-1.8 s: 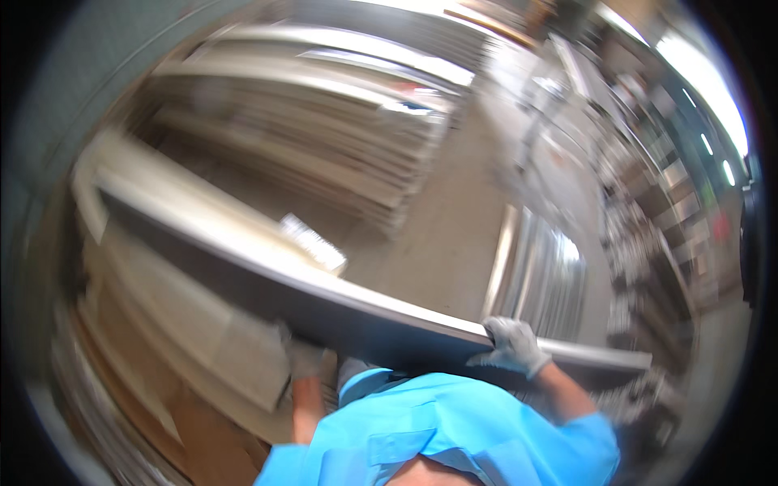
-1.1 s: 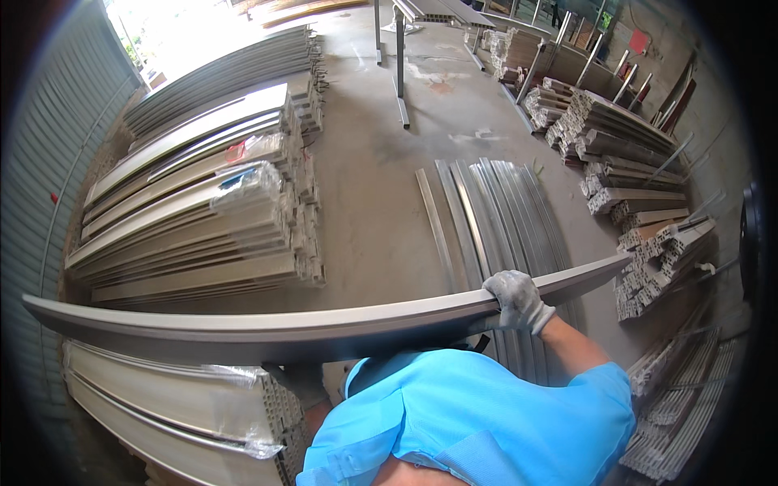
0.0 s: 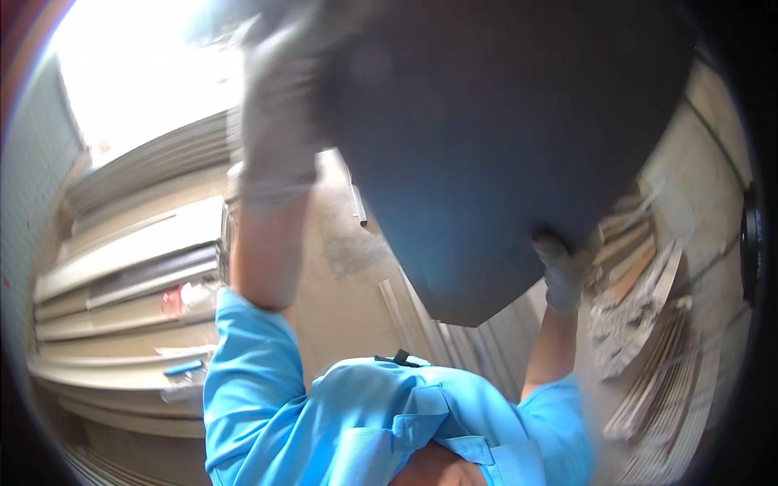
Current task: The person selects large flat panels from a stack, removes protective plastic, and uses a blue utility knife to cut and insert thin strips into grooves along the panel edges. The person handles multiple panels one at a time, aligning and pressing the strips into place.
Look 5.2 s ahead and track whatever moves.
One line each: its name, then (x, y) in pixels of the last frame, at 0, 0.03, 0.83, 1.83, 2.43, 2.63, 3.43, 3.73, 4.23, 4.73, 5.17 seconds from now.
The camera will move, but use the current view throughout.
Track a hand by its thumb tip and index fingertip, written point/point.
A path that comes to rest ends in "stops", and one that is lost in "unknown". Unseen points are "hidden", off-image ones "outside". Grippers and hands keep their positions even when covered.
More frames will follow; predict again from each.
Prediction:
long dark brown wood-grain panel: (511, 109) (512, 107) (424, 65) (348, 16) (356, 22) (359, 27) (375, 56) (378, 60) (379, 61) (375, 60) (382, 73)
left hand: (287, 10)/outside (344, 6)/outside (409, 25)/(410, 18) (335, 22)/(335, 19) (338, 22)/(337, 20) (347, 22)/(346, 21) (385, 40)/(384, 44) (384, 46)/(382, 49) stops
right hand: (532, 247)/(557, 205) (539, 234)/(563, 195) (467, 71)/(485, 64) (358, 24)/(372, 21) (368, 32)/(381, 33) (366, 36)/(379, 36) (355, 44)/(359, 45) (361, 49)/(365, 53) (362, 49)/(366, 55) (355, 49)/(354, 57) (360, 44)/(358, 50)

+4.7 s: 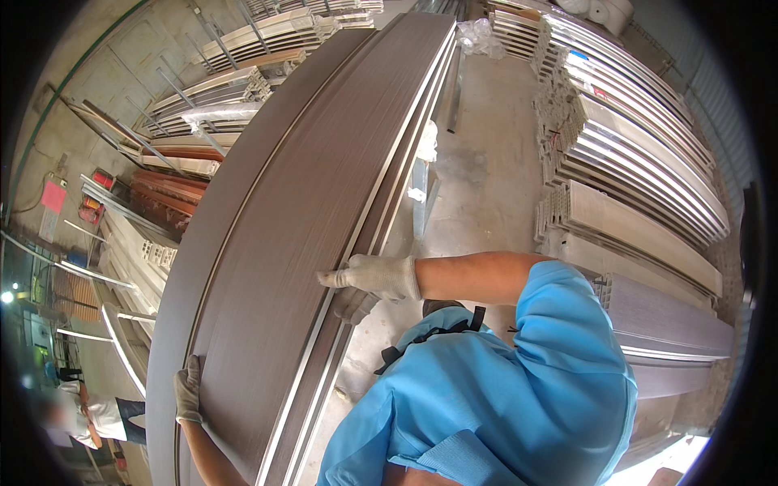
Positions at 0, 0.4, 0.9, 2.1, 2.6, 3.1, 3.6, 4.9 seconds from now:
long dark brown wood-grain panel: (280, 258) (272, 281) (249, 228) stops
blue hand tool: (580, 55) (580, 55) (580, 55) (580, 55) (580, 55) (580, 55) (580, 55) (509, 80)
left hand: (193, 357)/(196, 383) (195, 361)/(197, 390) (70, 420)/(57, 401) (249, 189)/(246, 188) (329, 83)/(326, 86) (406, 29)/(397, 35) (368, 45)/(351, 45) (451, 49)/(440, 42)
right hand: (319, 277)/(332, 294) (294, 261)/(324, 251) (293, 286)/(298, 262) (509, 165)/(510, 171) (502, 119)/(504, 125) (536, 106)/(536, 108) (577, 67)/(578, 67) (501, 71)/(497, 76)

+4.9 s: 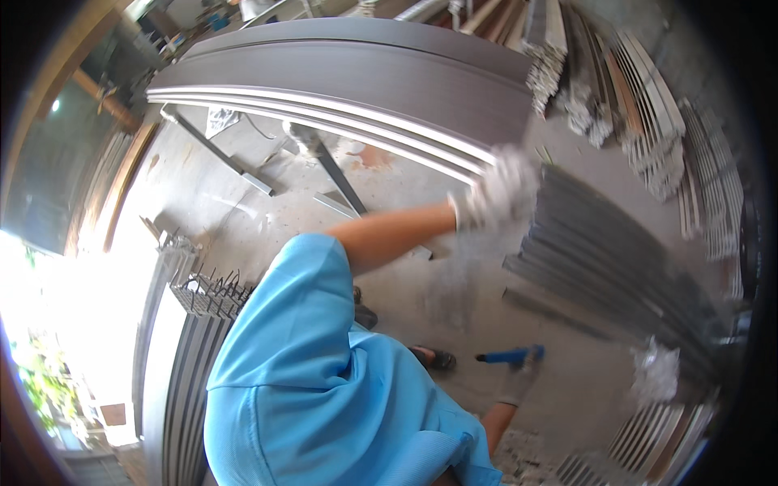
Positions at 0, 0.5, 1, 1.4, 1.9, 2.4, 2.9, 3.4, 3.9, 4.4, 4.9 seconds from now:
blue hand tool: (508, 356) (304, 194) (255, 60) (219, 18) (204, 34) (211, 53) (209, 47) (207, 40) (194, 58) (179, 126) (216, 154)
thin black strip: hidden hidden hidden hidden hidden hidden hidden (207, 51) (199, 59) (182, 95) (230, 105)
left hand: (512, 204)/(522, 181) (314, 228)/(321, 226) (256, 199)/(254, 197) (227, 219)/(227, 220) (172, 188)/(172, 190) (172, 121)/(164, 114) (178, 122)/(172, 112) (178, 124)/(172, 114) (169, 98)/(164, 93) (203, 114)/(202, 110) (232, 95)/(237, 93)
right hand: (533, 350)/(532, 344) (307, 196)/(321, 191) (258, 74)/(264, 67) (222, 26)/(230, 23) (208, 39)/(216, 37) (220, 58)/(224, 57) (226, 71)/(230, 70) (211, 47)/(215, 46) (190, 64)/(197, 57) (192, 144)/(203, 138) (227, 175)/(238, 176)

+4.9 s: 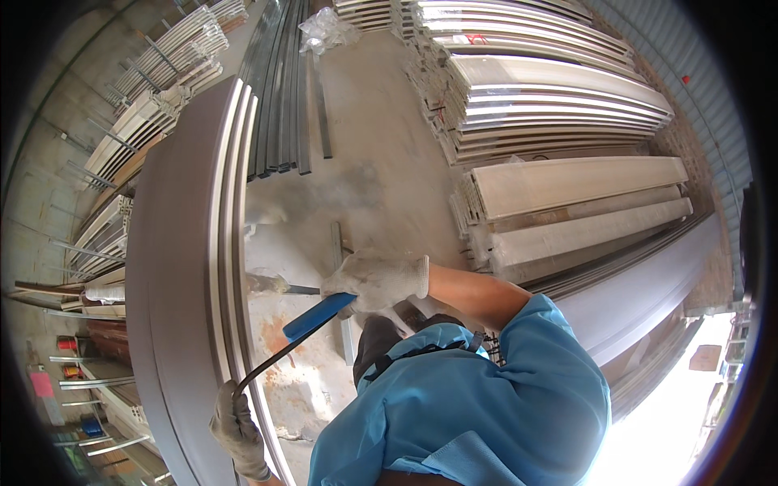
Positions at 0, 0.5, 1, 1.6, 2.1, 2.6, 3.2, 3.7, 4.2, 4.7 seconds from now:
long dark brown wood-grain panel: (182, 322) (182, 322) (182, 322) (182, 322) (182, 322) (182, 322) (182, 322) (182, 322) (182, 322) (237, 293)
blue hand tool: (319, 316) (280, 253) (214, 221) (254, 137) (255, 111) (199, 95) (190, 106) stops
thin black strip: (249, 379) (208, 353) (199, 273) (219, 173) (205, 186) (171, 154) (177, 164) (180, 163) (176, 179) (177, 175)
left hand: (238, 396)/(232, 387) (200, 378)/(197, 369) (205, 277)/(196, 271) (213, 187)/(215, 178) (209, 187)/(204, 178) (172, 163)/(168, 155) (176, 166)/(174, 166) (177, 163)/(176, 164) (189, 137)/(184, 141) (197, 124)/(186, 143)
right hand: (346, 319)/(339, 303) (305, 249)/(296, 245) (232, 214)/(227, 208) (272, 134)/(270, 130) (264, 110)/(259, 106) (202, 97)/(201, 94) (197, 111)/(196, 112) (198, 112)/(198, 114) stops

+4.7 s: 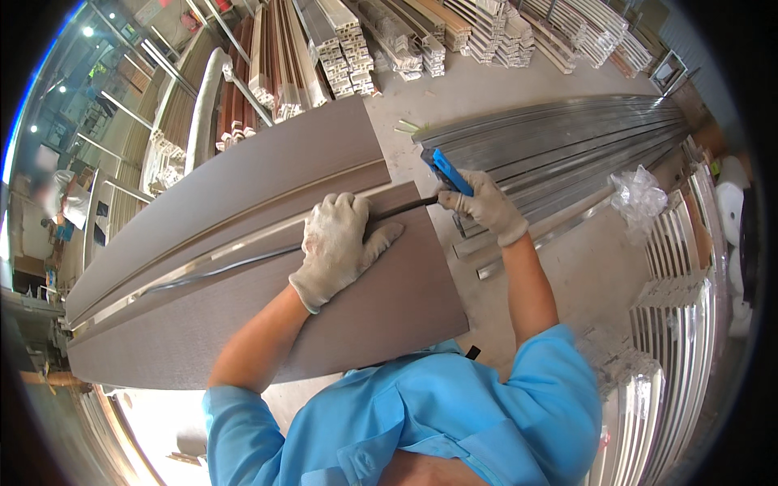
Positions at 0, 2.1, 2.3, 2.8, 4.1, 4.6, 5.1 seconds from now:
long dark brown wood-grain panel: (249, 304) (223, 335) stops
blue hand tool: (449, 173) (447, 175) (448, 170) (445, 134) (422, 196) (401, 194) (328, 223)
thin black strip: (292, 249) (306, 240) (311, 241) (315, 240) (268, 266) (243, 274) (204, 270)
left hand: (396, 231)/(363, 214) (414, 249)/(399, 211) (417, 250)/(402, 213) (424, 242)/(420, 205) (232, 276)/(229, 265) (222, 282)/(219, 272) (166, 283)/(168, 286)
right hand: (438, 198)/(439, 198) (444, 205)/(444, 210) (447, 193)/(442, 202) (456, 129)/(436, 124) (429, 202)/(417, 188) (413, 203)/(402, 181) (332, 236)/(330, 216)

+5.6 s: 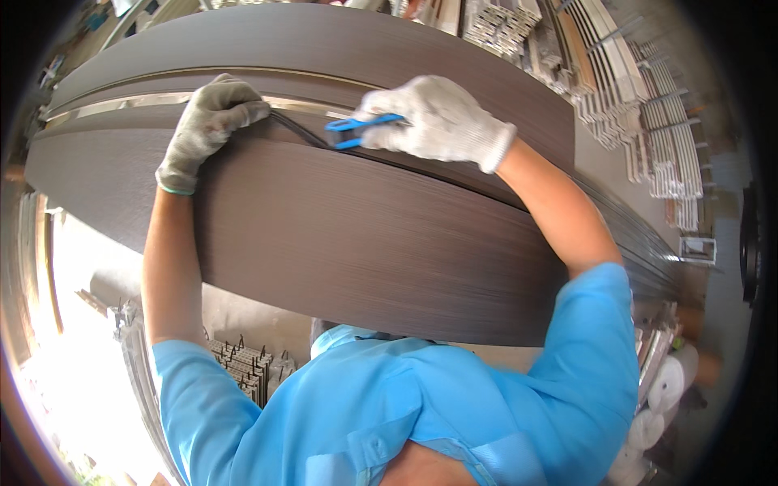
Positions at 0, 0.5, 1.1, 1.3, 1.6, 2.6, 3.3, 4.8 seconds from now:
blue hand tool: (361, 130) (444, 153) (214, 99) (212, 99) (222, 103) (163, 103) (117, 111) (82, 114)
thin black strip: (298, 129) (226, 121) (182, 111) (169, 112) (168, 115) (115, 120) (113, 123) (81, 124)
left hand: (265, 112)/(260, 109) (140, 110)/(143, 110) (157, 103)/(159, 105) (136, 113)/(139, 110) (86, 120)/(88, 119) (97, 117)/(97, 119) (64, 126)/(66, 128) (65, 126)/(67, 124)
right hand: (366, 142)/(371, 127) (439, 168)/(438, 147) (206, 116)/(222, 94) (206, 115)/(220, 94) (212, 119)/(228, 98) (157, 113)/(168, 100) (112, 121)/(122, 107) (79, 122)/(86, 112)

